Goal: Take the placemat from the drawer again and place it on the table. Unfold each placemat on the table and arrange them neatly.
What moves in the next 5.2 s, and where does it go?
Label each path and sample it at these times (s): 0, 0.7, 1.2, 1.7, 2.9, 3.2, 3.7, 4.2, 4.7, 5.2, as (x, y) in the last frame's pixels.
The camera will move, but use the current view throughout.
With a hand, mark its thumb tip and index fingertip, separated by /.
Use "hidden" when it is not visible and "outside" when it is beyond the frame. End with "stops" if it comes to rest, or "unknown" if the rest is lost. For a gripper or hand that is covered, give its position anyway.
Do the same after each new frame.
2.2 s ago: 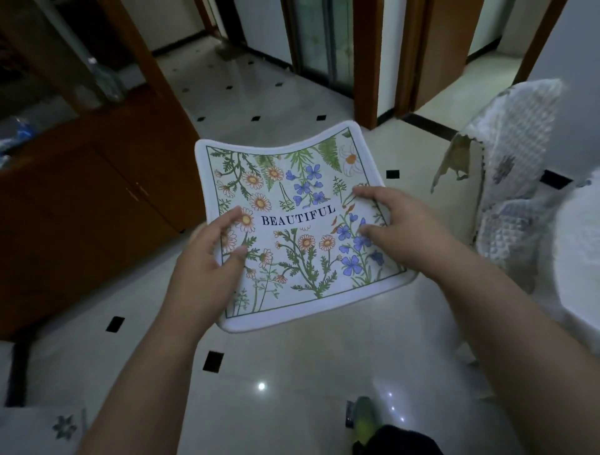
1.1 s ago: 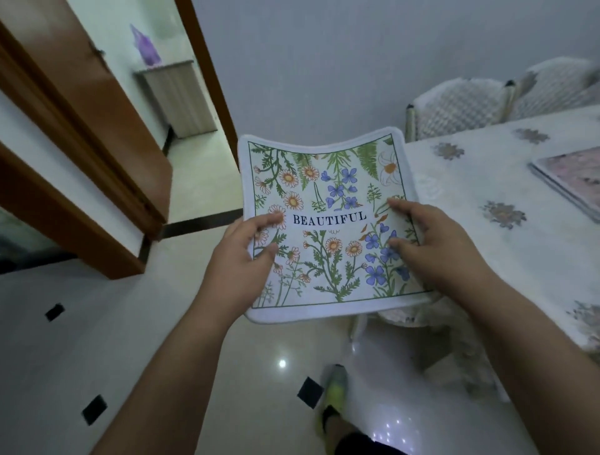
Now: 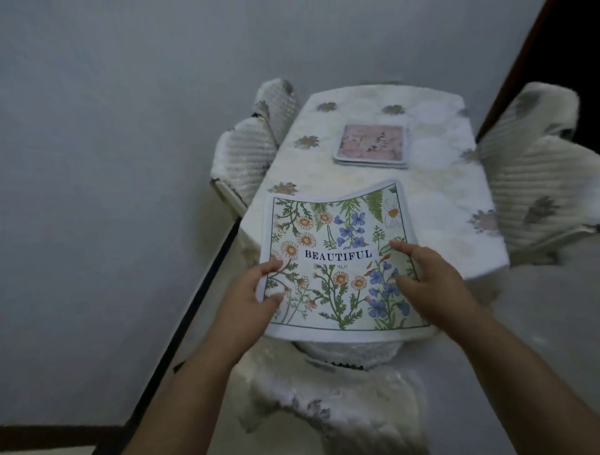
wildflower BEAUTIFUL placemat: (338, 261) (371, 205) (366, 226) stops
left hand: (281, 292)/(283, 260) (328, 228)/(333, 204) (324, 249)/(318, 244) (321, 253)/(316, 238) (364, 216)/(355, 200) (352, 211)/(335, 198) (331, 256)/(325, 239) (229, 218)/(233, 198) (117, 150)/(128, 134) (169, 92)/(177, 81)
right hand: (398, 275)/(392, 241) (425, 224)/(416, 207) (408, 257)/(413, 256) (404, 265)/(410, 257) (382, 214)/(393, 204) (397, 212)/(414, 205) (384, 255)/(391, 251) (260, 220)/(282, 205) (169, 145)/(204, 132) (218, 90)/(241, 87)

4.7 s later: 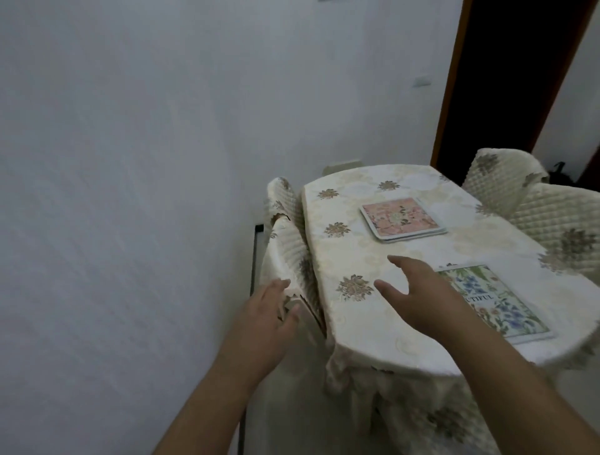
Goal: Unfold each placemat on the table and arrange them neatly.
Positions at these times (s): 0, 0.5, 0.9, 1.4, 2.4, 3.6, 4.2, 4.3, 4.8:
pink floral placemat: (400, 218) (400, 218) (400, 218) (400, 218) (395, 216) (366, 258) (369, 280) stops
left hand: (298, 303)/(290, 278) (277, 215)/(276, 201) (308, 186)/(311, 176) (334, 176)/(344, 171) (373, 203)/(373, 200) (337, 238)/(350, 237) (374, 229)/(373, 231) (377, 228)/(379, 232) (386, 225)/(387, 228)
right hand: (375, 279)/(390, 253) (328, 202)/(341, 195) (353, 193)/(370, 187) (361, 194)/(381, 195) (388, 224)/(394, 234) (371, 285)/(376, 289) (370, 294)/(378, 299) stops

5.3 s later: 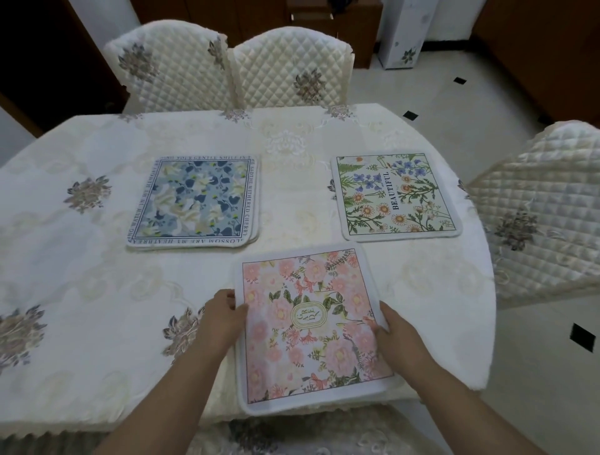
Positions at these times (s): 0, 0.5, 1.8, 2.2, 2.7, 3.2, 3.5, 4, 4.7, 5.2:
pink floral placemat: (310, 319) (306, 316) (324, 307) stops
left hand: (246, 302)/(236, 294) (240, 294)/(233, 287) (293, 296)/(286, 268) (311, 276)/(299, 248) (295, 311)/(272, 281) (279, 354)/(259, 318) (254, 372)/(234, 343) (172, 309)/(168, 279) (116, 248)/(114, 231) (133, 221)/(124, 201)
right hand: (373, 320)/(379, 301) (347, 267)/(357, 253) (342, 278)/(357, 252) (329, 268)/(341, 243) (353, 299)/(367, 272) (377, 345)/(392, 312) (392, 337)/(400, 309) (270, 297)/(292, 270) (209, 239)/(234, 228) (227, 226)/(239, 219)

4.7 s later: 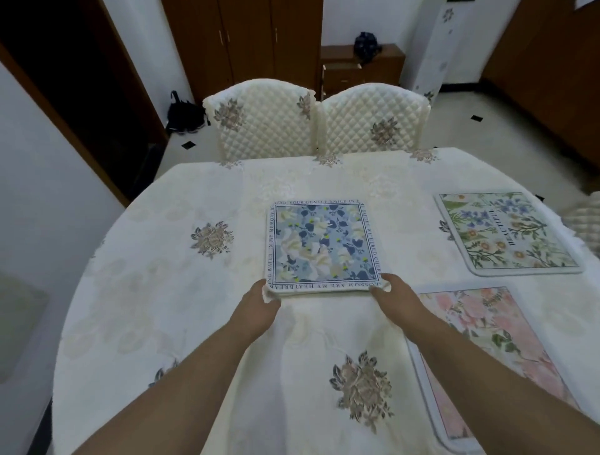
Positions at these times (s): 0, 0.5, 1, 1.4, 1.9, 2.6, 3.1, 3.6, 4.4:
blue floral placemat: (322, 244) (320, 246) (275, 329) (251, 385) (249, 382) stops
left hand: (279, 296)/(264, 278) (280, 268)/(266, 248) (218, 371)/(222, 343) (178, 446)/(191, 404) (175, 443)/(184, 404) outside/(190, 409) (236, 340)/(228, 309) (192, 347)/(172, 320) outside
right hand: (372, 285)/(382, 273) (366, 271)/(373, 263) (334, 366)/(331, 341) (310, 441)/(310, 407) (311, 432)/(308, 397) (281, 452)/(305, 405) (271, 336)/(292, 308) (288, 333)/(313, 305) outside/(40, 307)

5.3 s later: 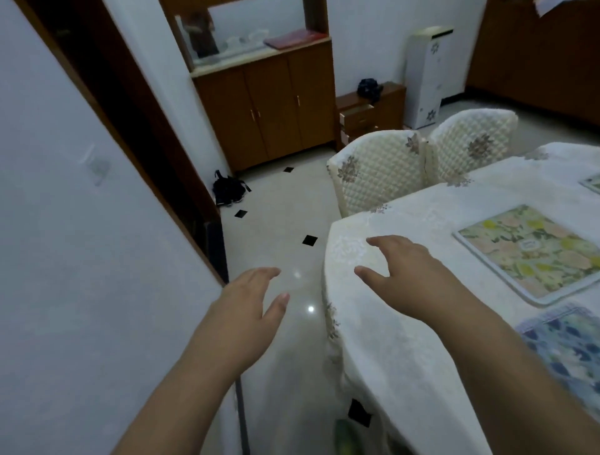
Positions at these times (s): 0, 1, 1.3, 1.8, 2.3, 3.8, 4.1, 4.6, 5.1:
yellow-green floral placemat: (532, 250) (532, 250) (532, 250) (532, 250) (532, 250) (494, 234) (421, 243) (399, 241) (398, 239)
left hand: (287, 291)/(279, 263) (272, 115)/(279, 110) (309, 102)/(317, 98) (366, 81)/(377, 80) (395, 99)/(408, 103) (486, 193)/(501, 203) (422, 203)/(434, 214) (405, 206)/(418, 220) (407, 206)/(416, 214)
right hand: (357, 264)/(370, 235) (298, 121)/(316, 114) (336, 110)/(354, 108) (385, 94)/(402, 98) (385, 122)/(394, 132) (434, 225)/(442, 225) (370, 232)/(374, 234) (353, 227)/(353, 225) (351, 228)/(351, 229)

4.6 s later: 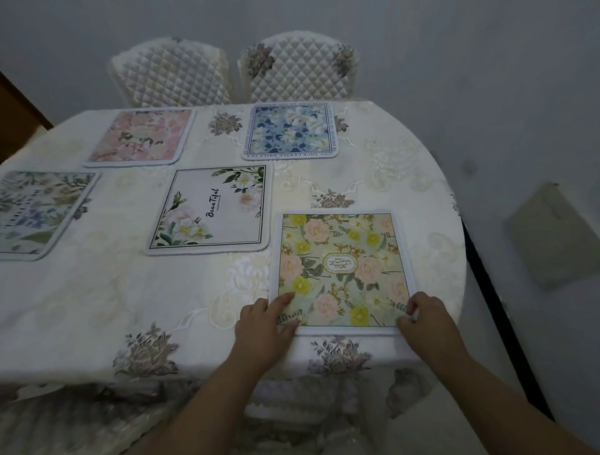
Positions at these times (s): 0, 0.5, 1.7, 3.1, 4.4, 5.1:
white Beautiful script placemat: (213, 206) (213, 206) (213, 206) (125, 318) (96, 289) (108, 284)
left hand: (296, 319)/(289, 291) (291, 320)/(285, 302) (314, 231)/(295, 209) (17, 386)/(49, 345) (9, 349)/(23, 316) (74, 297)/(64, 270)
right hand: (406, 321)/(410, 317) (409, 325)/(413, 316) (364, 220)/(378, 203) (206, 355)/(217, 343) (141, 324)/(167, 301) (139, 313)/(172, 282)

